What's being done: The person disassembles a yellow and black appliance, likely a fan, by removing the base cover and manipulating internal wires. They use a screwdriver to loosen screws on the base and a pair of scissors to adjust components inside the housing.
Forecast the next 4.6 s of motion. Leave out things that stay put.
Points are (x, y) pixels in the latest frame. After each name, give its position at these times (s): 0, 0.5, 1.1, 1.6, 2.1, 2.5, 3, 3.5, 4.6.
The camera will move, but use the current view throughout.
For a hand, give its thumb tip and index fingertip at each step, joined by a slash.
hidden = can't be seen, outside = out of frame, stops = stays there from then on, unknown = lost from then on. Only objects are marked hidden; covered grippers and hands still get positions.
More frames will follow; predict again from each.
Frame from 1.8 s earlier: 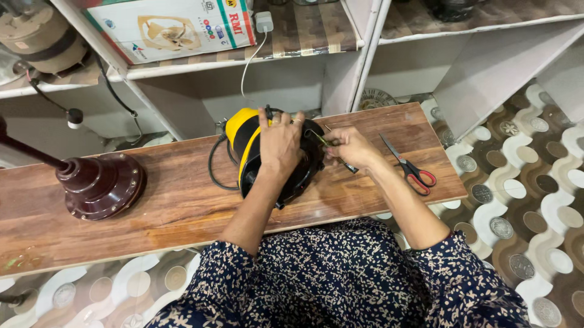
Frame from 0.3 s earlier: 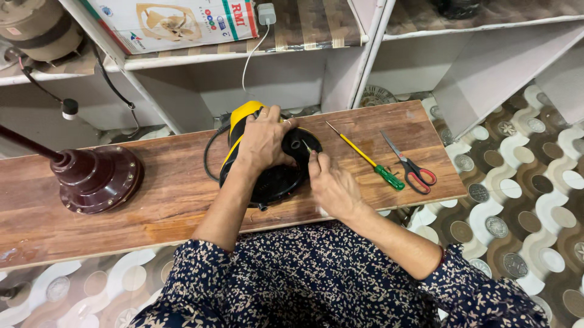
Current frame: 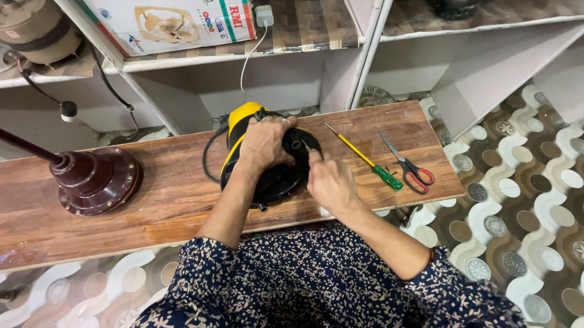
small black-capped tester screwdriver: (309, 151) (321, 152) (323, 152) (315, 145) (318, 144) (317, 143) (322, 144) (317, 143) (323, 148)
right hand: (317, 169)/(317, 155) (320, 157)/(324, 147) (322, 151)/(322, 150) (326, 165)/(325, 155) (316, 151)/(324, 145) (318, 147)/(320, 147) (330, 151)/(333, 145) (321, 141)/(325, 146) (323, 155)/(331, 143)

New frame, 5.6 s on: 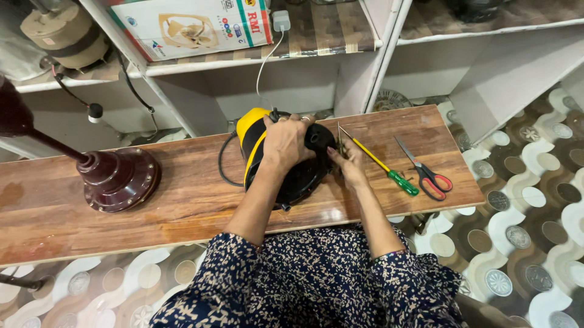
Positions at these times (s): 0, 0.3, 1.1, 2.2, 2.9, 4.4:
yellow and black appliance housing: (254, 140) (254, 138) (261, 136) (285, 147) stops
black vented base cover: (297, 168) (297, 168) (298, 168) (296, 178) (320, 192) (313, 176)
small black-capped tester screwdriver: (341, 148) (342, 147) (350, 145) hidden hidden (352, 177)
left hand: (311, 155)/(311, 121) (312, 157)/(312, 117) (317, 163)/(302, 119) (284, 210)/(261, 207) (302, 227)/(294, 221) (298, 206)/(290, 199)
right hand: (330, 151)/(332, 141) (329, 153)/(330, 146) (334, 150)/(335, 147) (343, 147)/(337, 148) (367, 150)/(353, 151) (325, 189)/(332, 182)

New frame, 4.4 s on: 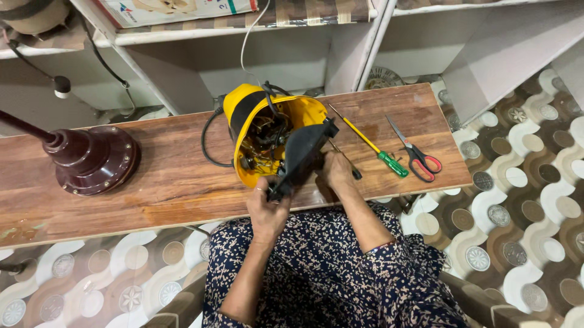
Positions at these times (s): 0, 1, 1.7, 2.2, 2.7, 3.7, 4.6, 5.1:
yellow and black appliance housing: (266, 132) (266, 132) (247, 113) (249, 114) (250, 115) (274, 135) stops
black vented base cover: (303, 159) (291, 146) (290, 140) (294, 139) (295, 140) (330, 199) (319, 204) (321, 204)
left hand: (287, 190)/(278, 183) (275, 170)/(255, 162) (272, 162)/(239, 142) (276, 155)/(241, 139) (278, 155)/(241, 140) (315, 252)/(324, 221) (238, 168)/(232, 153) (227, 162)/(238, 150)
right hand: (317, 171)/(324, 164) (354, 127)/(356, 124) (329, 123)/(330, 110) (331, 119)/(336, 108) (338, 114)/(336, 109) (361, 129)/(357, 137) (323, 142)/(321, 135) (328, 139)/(325, 117)

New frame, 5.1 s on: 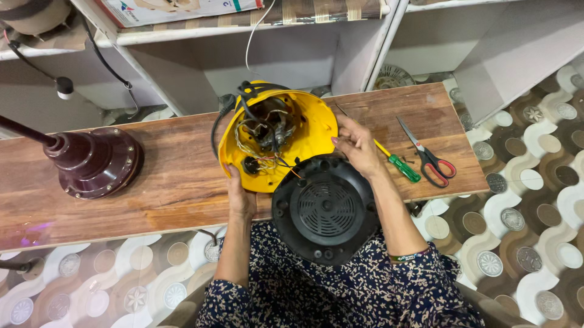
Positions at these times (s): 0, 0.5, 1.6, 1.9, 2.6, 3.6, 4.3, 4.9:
yellow and black appliance housing: (276, 135) (271, 133) (277, 131) (282, 134) (279, 131) (273, 136) (286, 130) (290, 118)
black vented base cover: (326, 208) (307, 209) (313, 222) (320, 218) (317, 218) (316, 222) (313, 222) (319, 213)
small black-capped tester screwdriver: (352, 162) (352, 162) hidden hidden (352, 161) (267, 93) (298, 69) (323, 107)
left hand: (230, 166)/(241, 153) (225, 169)/(237, 151) (213, 182)/(240, 158) (228, 178)/(255, 155) (241, 168)/(269, 150) (247, 164)/(273, 149) (272, 86)/(247, 50) (274, 67)/(261, 77)
right hand: (333, 141)/(330, 119) (335, 140)/(332, 112) (341, 130)/(343, 116) (345, 127)/(348, 113) (363, 159)/(369, 156) (286, 102)/(297, 66) (297, 80)/(321, 70) (323, 100)/(336, 87)

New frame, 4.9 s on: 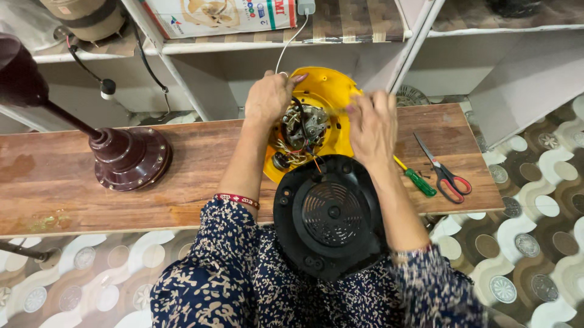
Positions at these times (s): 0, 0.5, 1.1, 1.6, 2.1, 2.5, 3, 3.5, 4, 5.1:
yellow and black appliance housing: (312, 122) (315, 119) (315, 117) (315, 119) (315, 119) (315, 118) (317, 117) (316, 114) (321, 120) (323, 116)
black vented base cover: (332, 214) (333, 211) (338, 208) (337, 209) (338, 209) (337, 209) (339, 209) (342, 204) (344, 210) (341, 210)
small black-capped tester screwdriver: (352, 104) (374, 133) (347, 136) (337, 136) (337, 136) (336, 136) (340, 134) (329, 135) hidden (331, 136)
left hand: (299, 77)/(286, 86) (297, 74)/(282, 85) (291, 73)/(278, 85) (295, 74)/(279, 85) (293, 73)/(278, 85) (292, 74)/(278, 85) (299, 73)/(282, 85) (299, 69)/(281, 84) (311, 75)/(296, 86) (314, 69)/(296, 83)
right hand: (344, 107)/(355, 97) (355, 132)/(366, 122) (358, 133)/(359, 127) (347, 137)/(348, 131) (344, 138)/(347, 132) (342, 138)/(346, 133) (340, 137)/(359, 136) (332, 144)/(345, 142) (330, 121)/(330, 127) (379, 117)/(362, 150)

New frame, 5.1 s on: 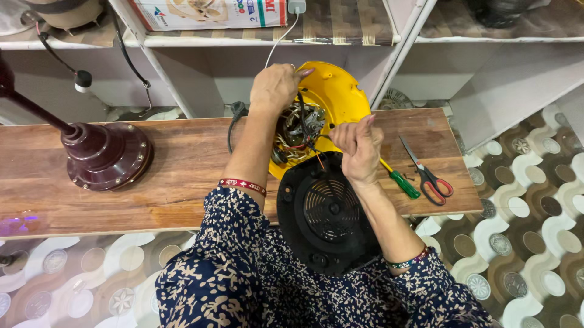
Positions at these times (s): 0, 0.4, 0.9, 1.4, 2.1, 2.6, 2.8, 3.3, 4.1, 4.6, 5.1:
yellow and black appliance housing: (317, 117) (317, 117) (305, 116) stops
small black-capped tester screwdriver: (327, 137) (321, 138) (336, 122) (323, 129) (319, 132) (317, 132) (326, 128) stops
left hand: (309, 69)/(290, 83) (311, 71)/(289, 85) (282, 69)/(273, 81) (288, 68)/(273, 82) (285, 67)/(273, 80) (293, 69)/(277, 83) (292, 68)/(276, 82) (292, 68)/(274, 84) (287, 67)/(273, 80) (292, 67)/(275, 82) (292, 68)/(276, 83)
right hand: (375, 119)/(357, 151) (355, 122)/(351, 152) (326, 115)/(354, 109) (328, 133)/(333, 123) (325, 138)/(332, 128) (328, 138)/(327, 132) (319, 139)/(336, 123) (323, 137)/(338, 123) (324, 133)/(344, 131) (326, 134)/(348, 130) (326, 135)/(344, 119)

